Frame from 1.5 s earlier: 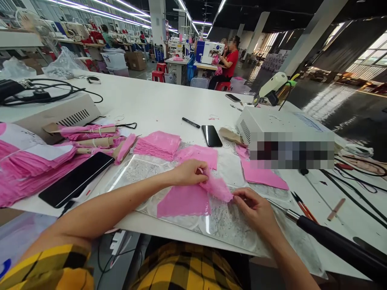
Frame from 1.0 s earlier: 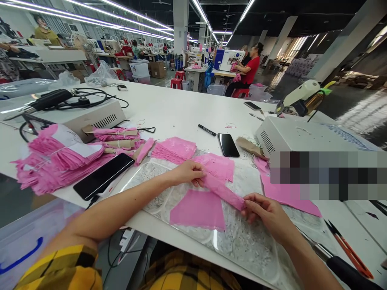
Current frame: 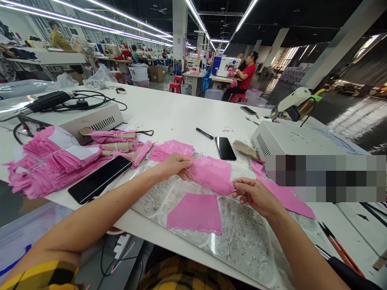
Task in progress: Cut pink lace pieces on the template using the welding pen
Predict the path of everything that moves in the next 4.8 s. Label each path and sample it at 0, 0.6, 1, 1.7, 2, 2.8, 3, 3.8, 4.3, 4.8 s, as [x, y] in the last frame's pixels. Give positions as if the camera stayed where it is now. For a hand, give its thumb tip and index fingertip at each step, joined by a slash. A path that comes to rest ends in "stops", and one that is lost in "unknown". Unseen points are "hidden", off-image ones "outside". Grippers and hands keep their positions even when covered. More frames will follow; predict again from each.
pink lace piece: [212, 178] [199, 213] [199, 213] [188, 135] [177, 152] [176, 149] stops
pink lace piece: hidden hidden hidden hidden hidden [193, 190] [180, 203] [188, 205] stops
pink lace piece: hidden hidden hidden hidden hidden hidden hidden hidden [209, 167] [220, 171]
left hand: [199, 164]/[191, 172] [170, 220]/[180, 220] [172, 225]/[179, 224] [171, 134]/[172, 138] [167, 151]/[166, 152] [173, 186]/[173, 191] [156, 197]/[155, 203] [183, 199]/[187, 198] [183, 199]/[187, 198] [227, 189]/[213, 177]
right hand: [232, 184]/[234, 187] [222, 222]/[220, 231] [223, 230]/[218, 234] [201, 140]/[201, 142] [198, 160]/[196, 160] [208, 203]/[206, 210] [200, 215]/[198, 222] [201, 177]/[200, 178] [193, 166]/[194, 169] [232, 165]/[235, 170]

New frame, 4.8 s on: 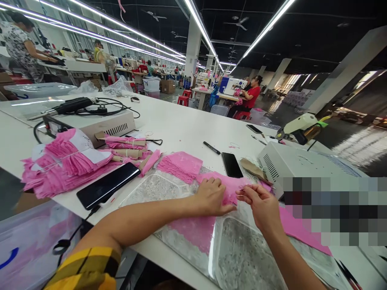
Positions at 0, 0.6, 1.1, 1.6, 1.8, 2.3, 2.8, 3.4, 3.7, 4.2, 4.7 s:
pink lace piece: [231, 189] [283, 255] [275, 262] [274, 262] [277, 260] [285, 269] [285, 269] [285, 269] [285, 269] hidden hidden
plain pink fabric piece: hidden hidden hidden hidden hidden [301, 222] [297, 224] [270, 242] [260, 240] [271, 258] [276, 263]
left hand: [235, 209]/[221, 194] [241, 245]/[245, 244] [242, 277]/[245, 274] [219, 261]/[226, 237] [219, 255]/[230, 236] [282, 218]/[279, 209] [282, 214]/[278, 206] [249, 241]/[247, 246] [244, 240]/[243, 246] [249, 253]/[248, 261] [250, 255]/[246, 263]
right hand: [244, 184]/[245, 189] [301, 287]/outside outside outside/[295, 283] [291, 266]/[284, 258] [297, 263]/[289, 259] [302, 266]/[294, 260] [314, 285]/[301, 270] [300, 266]/[287, 262] outside outside

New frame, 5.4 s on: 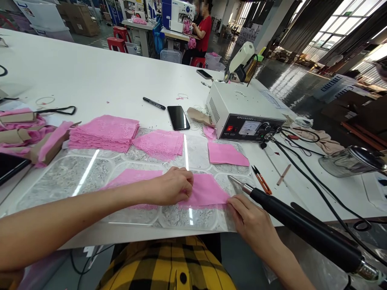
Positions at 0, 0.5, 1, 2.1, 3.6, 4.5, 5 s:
plain pink fabric piece: [206, 190] [205, 191] [205, 192] [204, 202] [144, 213] stops
plain pink fabric piece: hidden hidden hidden [212, 189] [139, 191] [133, 193] [133, 193]
left hand: [187, 198]/[184, 205] [187, 200]/[187, 205] [214, 204]/[212, 184] [209, 187]/[201, 189] [108, 198]/[115, 199] [100, 203]/[106, 204] [100, 203]/[106, 204]
right hand: [233, 204]/[226, 204] [234, 204]/[227, 204] [220, 192]/[214, 192] [222, 201]/[227, 192] [171, 174]/[171, 180] [162, 176]/[163, 179] [162, 174]/[164, 180]

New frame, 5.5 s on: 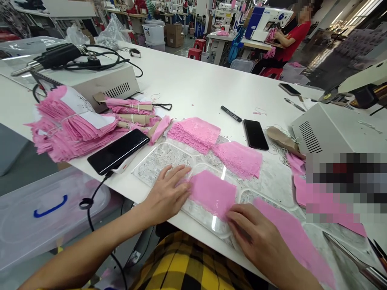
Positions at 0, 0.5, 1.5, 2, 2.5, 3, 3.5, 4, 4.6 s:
plain pink fabric piece: [290, 234] [290, 234] [326, 240] [319, 237] [315, 237] [305, 236] [299, 237] [294, 235] [298, 234]
plain pink fabric piece: [212, 192] [213, 194] [205, 185] stops
left hand: [189, 190]/[191, 190] [188, 193]/[196, 190] [262, 242]/[280, 232] [264, 239]/[283, 232] [266, 239]/[281, 228] [266, 234]/[275, 222] [267, 226]/[269, 217] [267, 227]/[269, 215] [268, 225]/[281, 223]
right hand: [232, 220]/[224, 218] [240, 224]/[231, 227] [317, 251]/[313, 247] [320, 254]/[319, 253] [347, 266]/[333, 270] [342, 268]/[333, 274] [349, 278]/[337, 280] [347, 282]/[334, 278] outside/[350, 276]

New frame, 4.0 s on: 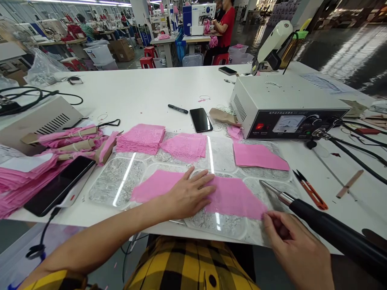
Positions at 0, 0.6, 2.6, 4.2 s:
black welding pen: [333, 229] [333, 229] outside [278, 227]
left hand: [211, 200]/[215, 189] [210, 198]/[222, 192] [229, 223]/[243, 206] [189, 205]/[211, 205]
right hand: [266, 217]/[267, 217] [280, 222]/[271, 211] outside [317, 235]/[287, 214]

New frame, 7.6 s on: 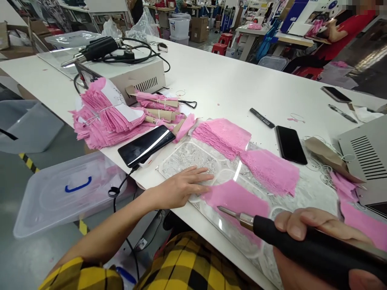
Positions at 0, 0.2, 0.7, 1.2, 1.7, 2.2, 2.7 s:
black welding pen: [305, 248] [283, 231] [269, 224] [267, 222] [269, 222] [262, 219] [273, 215]
left hand: [188, 188]/[210, 192] [188, 189]/[207, 196] [187, 191]/[207, 198] [186, 191]/[207, 198] [186, 191]/[205, 198] [186, 191]/[205, 198] [182, 188]/[200, 199]
right hand: [364, 270]/[319, 235] [321, 246]/[293, 218] [311, 242]/[285, 215] [298, 232]/[279, 208] [306, 235]/[280, 210] [289, 228]/[273, 210] [296, 222]/[284, 203]

